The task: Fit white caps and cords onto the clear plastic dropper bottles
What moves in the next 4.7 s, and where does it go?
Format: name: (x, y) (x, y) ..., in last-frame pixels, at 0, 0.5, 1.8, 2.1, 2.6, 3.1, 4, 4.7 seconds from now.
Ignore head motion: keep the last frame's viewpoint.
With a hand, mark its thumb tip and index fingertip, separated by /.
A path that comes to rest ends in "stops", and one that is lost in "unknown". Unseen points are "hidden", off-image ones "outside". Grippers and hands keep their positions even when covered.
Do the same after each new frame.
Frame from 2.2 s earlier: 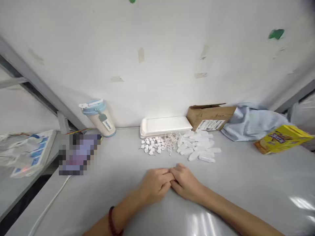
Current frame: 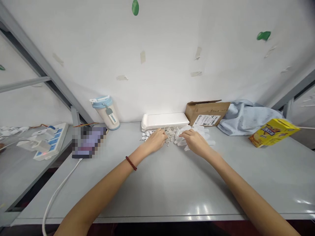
clear plastic dropper bottle: hidden (176, 142) (166, 141) (166, 149) (171, 146) (170, 150) (167, 151) hidden
white cap with cord: hidden hidden (159, 135) (160, 137) (161, 141) (163, 146) (164, 148) hidden
left hand: (164, 139)/(165, 142) (166, 143)/(170, 143) (160, 134)/(162, 135) (163, 142)/(166, 143) (167, 147)/(170, 146) (169, 148)/(167, 147) (167, 152)/(166, 149) (171, 152)/(171, 154)
right hand: (188, 138)/(179, 138) (185, 140)/(177, 142) (169, 145)/(168, 139) (168, 152)/(166, 146) (171, 149)/(168, 143) (170, 154)/(166, 146) (168, 154)/(166, 149) (167, 154)/(166, 154)

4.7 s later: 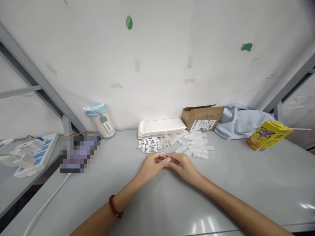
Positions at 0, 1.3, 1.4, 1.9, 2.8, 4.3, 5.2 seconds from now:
left hand: (169, 159)/(169, 161) (144, 177)/(145, 164) (142, 176)/(142, 162) (142, 179)/(145, 160) (144, 178)/(147, 160) (160, 145)/(159, 150) (157, 152)/(154, 160)
right hand: (164, 161)/(164, 161) (158, 186)/(154, 180) (158, 183)/(156, 180) (158, 185)/(156, 183) (165, 172)/(163, 172) (186, 150)/(178, 149) (178, 153)/(172, 148)

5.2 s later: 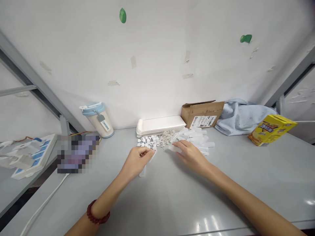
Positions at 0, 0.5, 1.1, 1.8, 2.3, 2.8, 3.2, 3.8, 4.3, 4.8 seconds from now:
clear plastic dropper bottle: (174, 148) (165, 163) (164, 160) (164, 164) (167, 168) (167, 163) (164, 161) (151, 165) (149, 167) (152, 166)
white cap with cord: (153, 154) (156, 161) (156, 153) (156, 158) (163, 158) hidden hidden hidden hidden (150, 155)
left hand: (156, 150)/(153, 159) (160, 158)/(159, 168) (161, 157)/(163, 158) (162, 160)/(163, 166) (164, 161)/(165, 168) (173, 178)/(168, 156) (167, 169)/(167, 152) (155, 176)/(157, 158) (149, 175)/(152, 157) (117, 185)/(118, 176)
right hand: (179, 152)/(172, 147) (168, 168)/(162, 155) (166, 166)/(161, 156) (166, 169)/(159, 156) (167, 168)/(160, 159) (168, 158)/(161, 154) (166, 156)/(159, 152) (161, 152)/(160, 151) (176, 156)/(172, 156) (176, 168)/(173, 168)

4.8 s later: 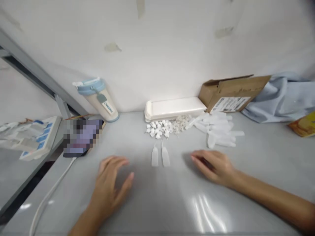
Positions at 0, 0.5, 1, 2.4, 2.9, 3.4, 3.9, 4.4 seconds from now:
clear plastic dropper bottle: (155, 157) (155, 157) (155, 157) (155, 157) (153, 159) (155, 165) stops
clear plastic dropper bottle: hidden hidden hidden hidden hidden (211, 138) (203, 138) (190, 140)
left hand: (126, 176)/(126, 166) (141, 149)/(143, 145) (127, 142)/(129, 142) (168, 170)/(169, 151) (159, 164)/(166, 151) (164, 146)/(167, 142) (176, 130)/(178, 134) (174, 116)/(172, 117)
right hand: (194, 161)/(191, 161) (187, 159)/(184, 159) (187, 162)/(182, 165) (197, 131)/(190, 130) (202, 130)/(193, 129) (211, 127)/(202, 127) (212, 139)/(200, 138) (198, 143)/(191, 141)

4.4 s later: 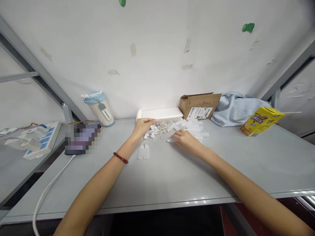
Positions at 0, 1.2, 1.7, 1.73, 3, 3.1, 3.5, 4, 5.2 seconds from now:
clear plastic dropper bottle: (171, 140) (162, 144) (163, 143) (163, 143) (164, 142) (164, 141) (164, 145) (164, 148) (150, 150)
white cap with cord: (156, 122) (157, 140) (159, 140) (159, 140) hidden hidden hidden hidden hidden
left hand: (157, 120)/(157, 122) (157, 140)/(159, 141) (158, 143)/(163, 140) (158, 143)/(163, 140) (162, 144)/(164, 136) (166, 148)/(166, 136) (168, 153)/(167, 138) (167, 154)/(167, 142) (154, 158)/(154, 147)
right hand: (176, 142)/(172, 141) (167, 151)/(162, 140) (168, 148)/(161, 139) (168, 148)/(161, 139) (166, 144)/(161, 136) (167, 144)/(162, 136) (167, 144)/(159, 141) (166, 145)/(161, 146) (163, 152)/(158, 147)

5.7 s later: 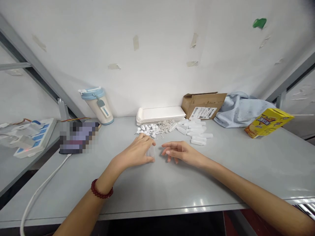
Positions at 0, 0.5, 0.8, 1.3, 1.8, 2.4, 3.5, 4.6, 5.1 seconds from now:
clear plastic dropper bottle: hidden hidden hidden hidden hidden (173, 135) (170, 137) (166, 143) (168, 144)
white cap with cord: hidden hidden hidden hidden hidden (151, 131) (158, 119) (161, 139) (164, 138)
left hand: (155, 160)/(156, 148) (153, 161)/(156, 149) (158, 158)/(159, 147) (158, 136)/(163, 136) (166, 130)/(166, 135) (152, 131)/(151, 133) (158, 119)/(159, 119) (160, 140)/(164, 142) (162, 143)/(167, 144)
right hand: (166, 152)/(160, 148) (171, 143)/(166, 138) (181, 134)/(172, 129) (180, 133)/(171, 129) (179, 133)/(173, 130) (181, 134)/(172, 133) (178, 138)/(169, 135) (171, 148)/(165, 139) (171, 148)/(166, 137)

